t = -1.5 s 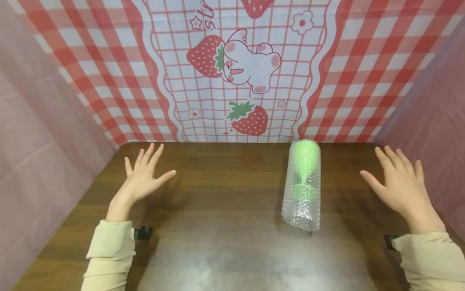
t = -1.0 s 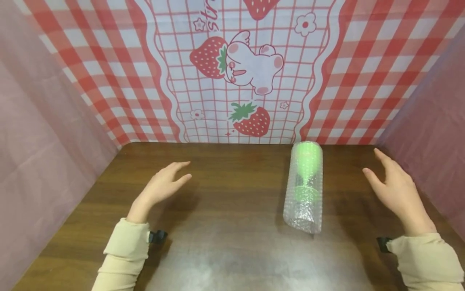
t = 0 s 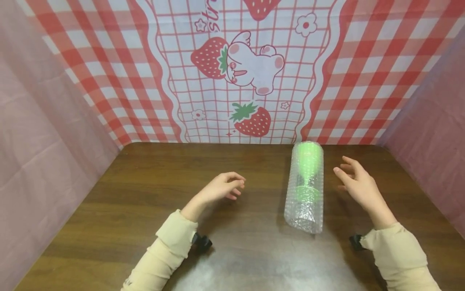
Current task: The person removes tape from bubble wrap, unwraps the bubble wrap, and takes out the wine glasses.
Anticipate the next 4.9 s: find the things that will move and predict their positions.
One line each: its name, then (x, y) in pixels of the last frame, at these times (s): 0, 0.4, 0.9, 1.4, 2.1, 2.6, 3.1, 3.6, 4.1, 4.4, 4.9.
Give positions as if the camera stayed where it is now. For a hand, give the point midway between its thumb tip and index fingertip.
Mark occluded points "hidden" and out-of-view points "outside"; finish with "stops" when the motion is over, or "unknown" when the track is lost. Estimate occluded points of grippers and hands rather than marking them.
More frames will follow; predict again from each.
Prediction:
clear bubble wrap sheet: (305, 188) (305, 188) (305, 188) (304, 188) (300, 189) (296, 190) (288, 190) (281, 191) (275, 191) (272, 193) (268, 195)
green plastic wine glass: (308, 170) (308, 170) (308, 170) (307, 170) (302, 171) (298, 171) (291, 172) (282, 172) (276, 173) (273, 173) (269, 175)
left hand: (248, 181) (266, 188) (282, 195) (288, 200) (287, 201) (283, 202) (275, 202) (267, 202) (261, 202) (259, 199) (255, 195)
right hand: (342, 162) (333, 166) (326, 172) (323, 174) (317, 175) (313, 176) (304, 177) (297, 177) (292, 177) (289, 177) (284, 179)

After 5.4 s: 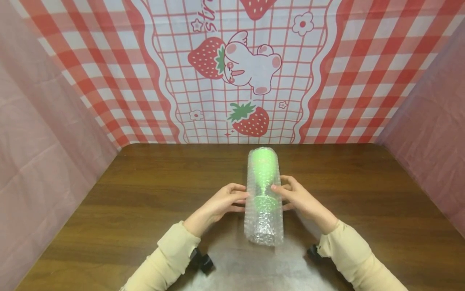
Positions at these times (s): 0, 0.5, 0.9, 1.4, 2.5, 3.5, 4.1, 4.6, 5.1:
left hand: (252, 191) (250, 194) (250, 195) (250, 188) (252, 161) (262, 166) stops
right hand: (279, 181) (277, 184) (278, 184) (278, 183) (279, 171) (274, 172) (272, 173) stops

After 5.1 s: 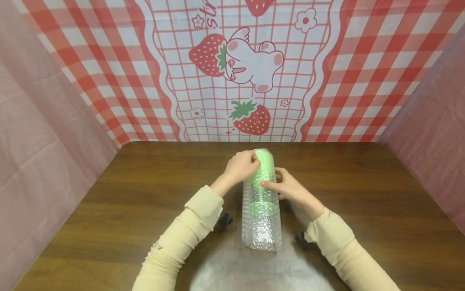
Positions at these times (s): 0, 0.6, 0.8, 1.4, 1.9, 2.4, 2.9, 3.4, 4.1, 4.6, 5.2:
clear bubble wrap sheet: (262, 200) (261, 201) (262, 201) (262, 201) (262, 201) (262, 201) (261, 202) (261, 202) (261, 202) (262, 203) (269, 207)
left hand: (260, 163) (256, 162) (255, 162) (253, 161) (251, 160) (249, 160) (242, 160) (241, 159) (255, 154) (252, 155) (258, 154)
right hand: (272, 175) (272, 176) (272, 176) (272, 176) (272, 176) (273, 177) (273, 177) (273, 176) (274, 177) (276, 171) (272, 162)

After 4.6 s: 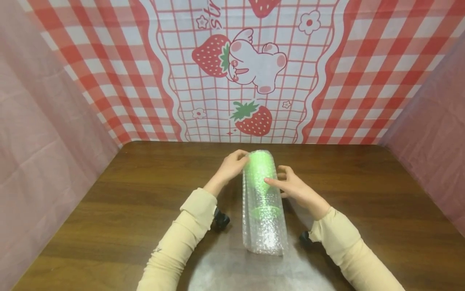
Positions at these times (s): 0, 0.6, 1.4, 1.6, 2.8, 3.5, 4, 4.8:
clear bubble wrap sheet: (263, 204) (270, 208) (270, 210) (270, 210) (270, 212) stops
green plastic wine glass: (262, 180) (267, 183) (266, 185) (266, 185) (268, 186) (267, 187) (268, 187) (270, 188)

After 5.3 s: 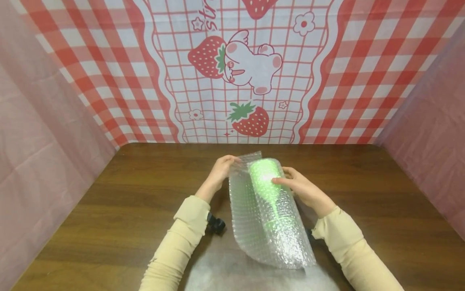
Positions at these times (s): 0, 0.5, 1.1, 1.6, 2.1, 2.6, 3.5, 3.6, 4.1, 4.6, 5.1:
green plastic wine glass: (269, 188) (270, 189) (271, 189) (273, 188) (275, 187) (277, 187) (277, 187) (277, 187) (278, 188) (280, 189) (283, 189)
left hand: (242, 160) (238, 162) (235, 164) (233, 163) (232, 164) (233, 161) (233, 158) (233, 158) (231, 158) (229, 159) (228, 160)
right hand: (281, 173) (283, 174) (286, 174) (289, 175) (292, 174) (294, 162) (285, 155) (285, 155) (292, 158) (296, 161) (300, 164)

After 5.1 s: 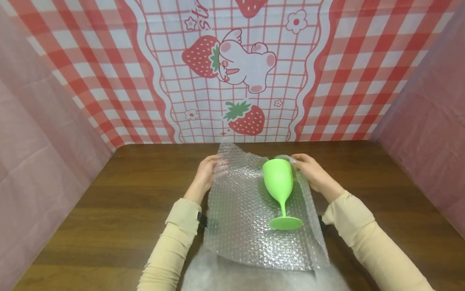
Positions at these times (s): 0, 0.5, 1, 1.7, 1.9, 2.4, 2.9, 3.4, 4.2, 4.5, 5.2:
green plastic wine glass: (280, 187) (283, 187) (285, 187) (288, 188) (287, 188) (273, 190) (255, 189) (256, 188) (255, 189) (253, 187) (251, 185)
left hand: (225, 159) (224, 160) (222, 160) (219, 164) (219, 163) (218, 163) (217, 163) (217, 163) (215, 163) (213, 162) (210, 159)
right hand: (296, 161) (299, 164) (301, 166) (303, 163) (305, 164) (308, 165) (313, 167) (314, 168) (311, 167) (308, 171) (307, 177)

